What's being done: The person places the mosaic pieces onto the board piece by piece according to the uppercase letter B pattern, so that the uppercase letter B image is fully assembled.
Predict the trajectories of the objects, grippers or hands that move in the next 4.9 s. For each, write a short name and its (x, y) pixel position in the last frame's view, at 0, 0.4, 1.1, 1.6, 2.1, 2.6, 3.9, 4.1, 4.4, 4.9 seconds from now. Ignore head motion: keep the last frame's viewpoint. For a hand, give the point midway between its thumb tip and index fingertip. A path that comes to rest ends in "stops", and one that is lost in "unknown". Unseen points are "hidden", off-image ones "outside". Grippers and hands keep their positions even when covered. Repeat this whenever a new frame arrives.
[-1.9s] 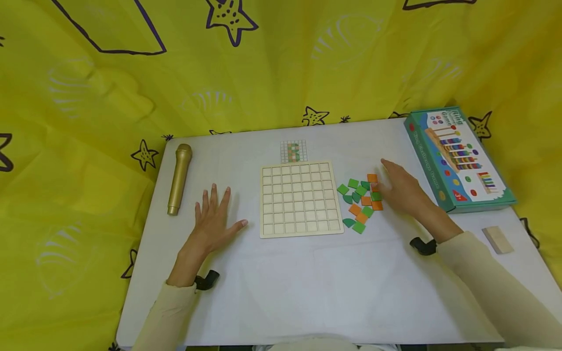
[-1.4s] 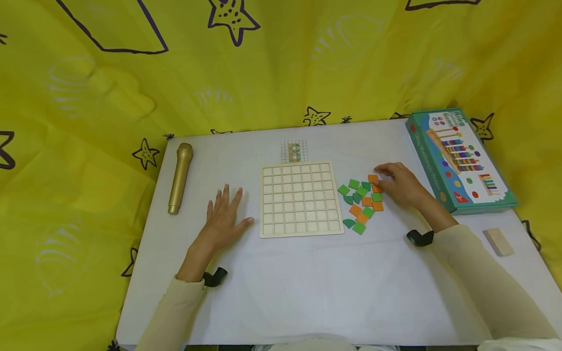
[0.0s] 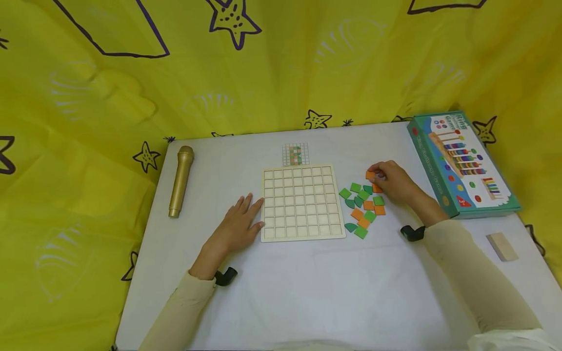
orange square tile: (370, 175) (362, 173) (317, 173) (293, 181) (288, 181) stops
right hand: (375, 175) (366, 172) (320, 172) (296, 179) (293, 183) (291, 185) (359, 187) (358, 186) stops

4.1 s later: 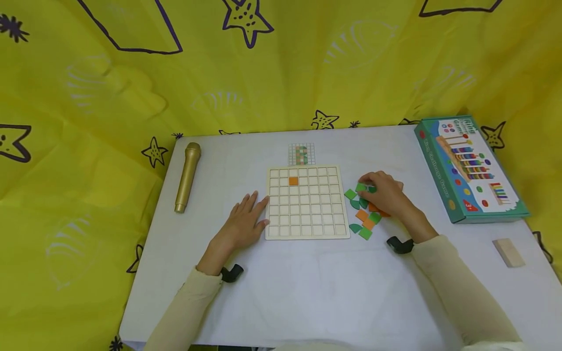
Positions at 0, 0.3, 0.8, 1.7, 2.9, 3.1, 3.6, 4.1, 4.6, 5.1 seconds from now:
green square tile: (361, 187) (359, 184) (359, 183) (338, 178) (303, 180) stops
right hand: (364, 187) (362, 185) (362, 183) (340, 178) (306, 180) (307, 182) (326, 177) (366, 189) (378, 188) (374, 184)

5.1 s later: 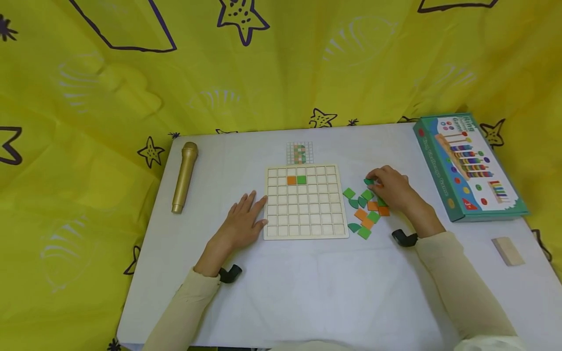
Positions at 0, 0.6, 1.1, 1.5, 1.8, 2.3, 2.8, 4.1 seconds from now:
teal quarter-circle tile: (369, 181) (375, 174) (373, 173) (368, 173) (356, 174) (321, 179) (311, 179) (311, 180)
right hand: (373, 183) (382, 174) (377, 173) (372, 173) (360, 174) (324, 179) (314, 180) (371, 192)

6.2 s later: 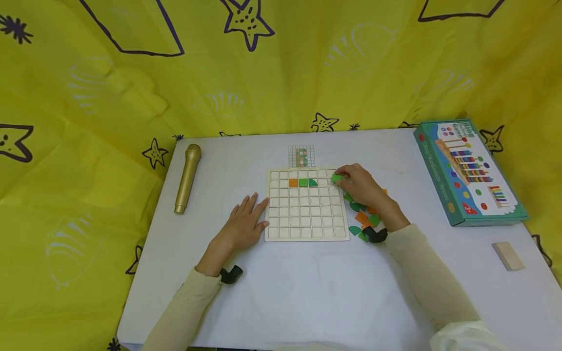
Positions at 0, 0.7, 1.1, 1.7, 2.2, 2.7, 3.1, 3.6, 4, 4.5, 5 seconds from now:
green square tile: (336, 178) (297, 192) stops
orange square tile: (382, 192) (382, 192) (382, 192) (382, 192) (382, 192) (382, 192) (382, 189) (378, 188) (364, 186) (331, 187) (316, 191)
right hand: (340, 178) (300, 193) (298, 196) (306, 194) (355, 184) (388, 189) (387, 189) (383, 189) (369, 186) (335, 187) (320, 192)

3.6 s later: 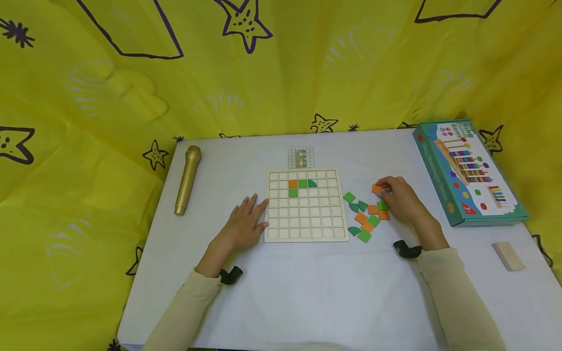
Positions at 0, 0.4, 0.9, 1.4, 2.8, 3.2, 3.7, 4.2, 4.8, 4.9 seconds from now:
orange square tile: (378, 188) (363, 186) (330, 188) (316, 192) stops
right hand: (382, 189) (369, 186) (334, 188) (319, 193) (370, 195) (397, 213) (389, 215) (392, 211) (385, 212) (382, 210)

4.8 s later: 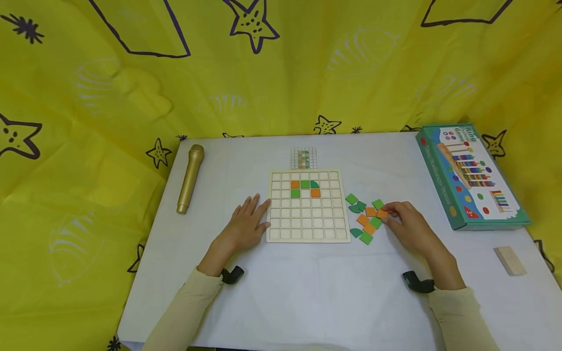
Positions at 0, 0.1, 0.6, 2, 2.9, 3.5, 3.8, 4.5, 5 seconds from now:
orange square tile: (382, 214) (379, 211) (336, 199) (295, 203) stops
green square tile: (352, 199) (352, 199) hidden hidden (351, 197) (352, 191) (351, 191) (346, 188) (315, 199)
right hand: (388, 215) (384, 212) (340, 199) (300, 206) (355, 194) (357, 192) (356, 191) (350, 188) (319, 198)

